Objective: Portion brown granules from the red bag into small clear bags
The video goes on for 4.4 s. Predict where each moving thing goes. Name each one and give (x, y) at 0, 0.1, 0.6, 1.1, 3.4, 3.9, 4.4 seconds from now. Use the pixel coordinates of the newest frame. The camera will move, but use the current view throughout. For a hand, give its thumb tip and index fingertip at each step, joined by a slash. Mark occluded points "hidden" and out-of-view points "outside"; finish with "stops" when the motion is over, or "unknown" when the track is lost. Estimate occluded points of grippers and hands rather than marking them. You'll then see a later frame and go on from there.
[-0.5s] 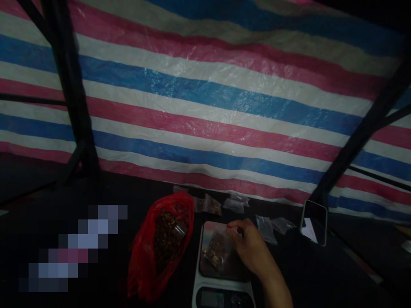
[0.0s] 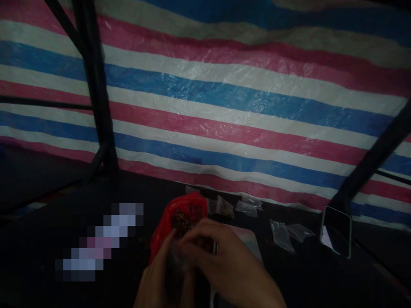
small clear zip bag of granules: (175, 265) (161, 261) (157, 247) (166, 243) (238, 252) (197, 243) (188, 248)
small clear scoop cup: (199, 226) (200, 225) (188, 221) (177, 227) (197, 230) stops
left hand: (186, 255)/(172, 233) (169, 246)/(153, 230) (167, 243)/(158, 224) (174, 241)/(166, 223) (152, 252)/(146, 244) unknown
right hand: (183, 247)/(175, 249) (189, 225)/(184, 219) (187, 228)/(180, 209) (182, 234)/(163, 223) (245, 228)/(239, 227) (200, 221)/(198, 206) (188, 229)/(192, 210)

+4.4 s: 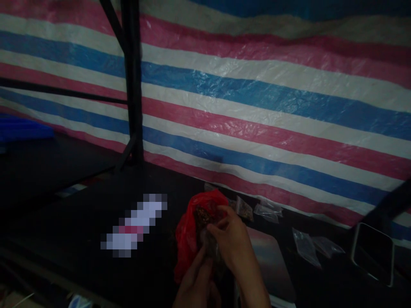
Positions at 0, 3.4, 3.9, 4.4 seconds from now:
small clear zip bag of granules: (211, 244) (259, 240) (214, 237) (216, 236)
right hand: (211, 225)/(214, 207) (265, 227)/(259, 227) (213, 221)/(210, 210) (217, 222)/(215, 212)

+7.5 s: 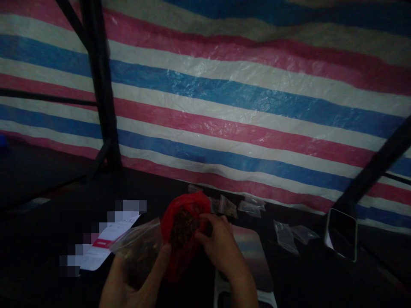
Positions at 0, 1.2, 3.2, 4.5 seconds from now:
small clear zip bag of granules: hidden (175, 248) (171, 239) (239, 253)
small clear scoop cup: (204, 228) (192, 231) hidden (200, 230)
right hand: (200, 233)/(197, 216) (188, 242)/(185, 223) (180, 239)/(175, 236) (260, 229)/(253, 224)

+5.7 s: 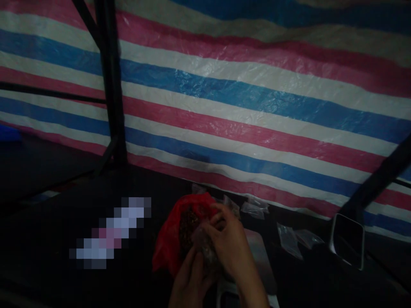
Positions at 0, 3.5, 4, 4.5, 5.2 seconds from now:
small clear zip bag of granules: (205, 246) (244, 248) (221, 234) (215, 234) (211, 235)
right hand: (204, 225)/(204, 208) (250, 229)/(246, 231) (230, 216)/(233, 206) (217, 218)/(219, 206) (215, 218)/(220, 201)

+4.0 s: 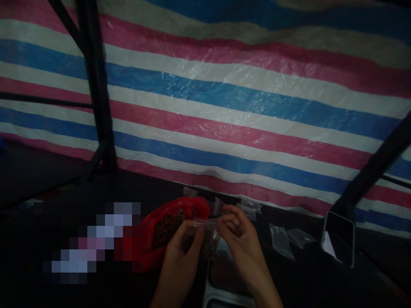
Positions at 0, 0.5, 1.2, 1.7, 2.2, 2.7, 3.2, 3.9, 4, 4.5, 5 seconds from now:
small clear zip bag of granules: (208, 239) (202, 239) (198, 239) (209, 241) (221, 214) stops
small clear zip bag: (247, 211) (247, 211) (247, 211) (247, 211) (246, 205) (245, 200) (189, 227) (149, 239) (151, 238) (144, 232) (151, 230)
small clear scoop cup: hidden hidden hidden hidden hidden hidden hidden (183, 229) (182, 230) (174, 235) (177, 221)
left hand: (207, 225)/(206, 230) (203, 228)/(204, 230) (196, 225)/(198, 227) (202, 228)/(210, 229) (184, 222)/(193, 215) (184, 224)/(195, 223) (190, 223)/(191, 210) (157, 238)/(155, 240) (156, 239)/(159, 244) (157, 225)/(164, 227) (165, 226)/(157, 213)
right hand: (216, 219)/(221, 209) (203, 222)/(207, 209) (200, 222)/(208, 204) (209, 222)/(216, 203) (235, 202)/(233, 199) (239, 203)/(239, 203) (191, 241)/(189, 237) (192, 237)/(178, 222) (192, 238)/(176, 220) (187, 246)/(175, 214) (177, 232)/(182, 201)

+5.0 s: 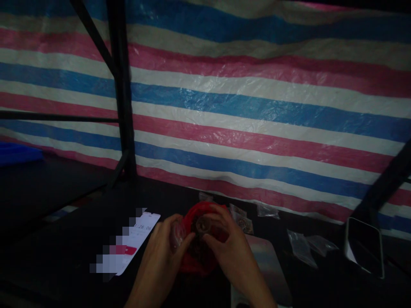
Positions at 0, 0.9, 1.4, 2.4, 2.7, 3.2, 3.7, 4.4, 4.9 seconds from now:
small clear zip bag: (177, 234) (177, 244) (174, 238) (182, 230) (170, 232) (167, 236) (172, 231) (175, 237) (181, 240)
small clear scoop cup: (205, 226) (185, 234) (190, 227) (203, 232) (202, 231) (202, 232) (199, 222) (182, 229) (208, 227)
left hand: (191, 231)/(181, 218) (194, 241)/(191, 224) (187, 231)/(188, 222) (187, 234)/(188, 222) (183, 231)/(180, 220) (182, 232)/(178, 223) (180, 228)/(177, 219) (181, 233)/(182, 220) (190, 231)/(182, 235)
right hand: (204, 237)/(205, 206) (195, 242)/(173, 226) (194, 238)/(184, 214) (211, 240)/(198, 218) (208, 244)/(196, 221) (205, 244)/(198, 221) (199, 231)/(193, 214) (191, 237)/(171, 222) (219, 234)/(205, 217)

